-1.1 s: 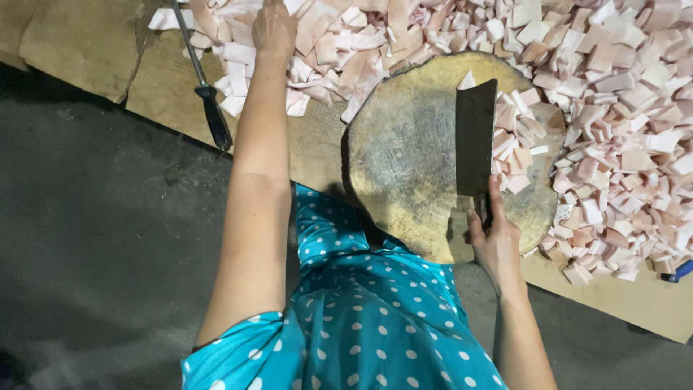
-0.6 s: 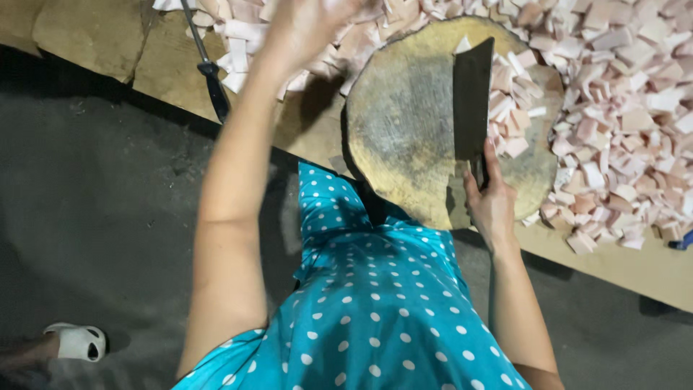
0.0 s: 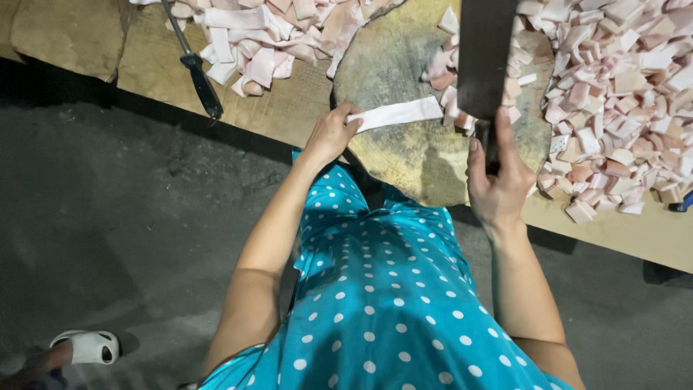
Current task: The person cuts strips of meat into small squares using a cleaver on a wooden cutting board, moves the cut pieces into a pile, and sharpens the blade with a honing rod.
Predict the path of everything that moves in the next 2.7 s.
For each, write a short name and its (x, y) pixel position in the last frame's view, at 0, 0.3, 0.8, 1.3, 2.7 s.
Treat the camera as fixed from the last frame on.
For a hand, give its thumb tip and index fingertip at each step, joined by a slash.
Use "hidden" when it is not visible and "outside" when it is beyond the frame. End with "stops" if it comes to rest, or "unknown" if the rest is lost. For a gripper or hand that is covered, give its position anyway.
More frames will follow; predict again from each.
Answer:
dark steel cleaver: (484, 70) (427, 84) (410, 92) (400, 91) (426, 76)
pale strip of meat: (395, 113) (382, 119) (381, 124) (389, 119) (401, 116)
left hand: (359, 121)/(357, 110) (351, 129)/(349, 120) (357, 129)/(353, 121) (367, 127)/(363, 119) (371, 118)/(373, 115)
right hand: (473, 143)/(498, 112) (440, 154)/(449, 118) (427, 159)/(433, 123) (423, 156)/(432, 123) (436, 159)/(448, 124)

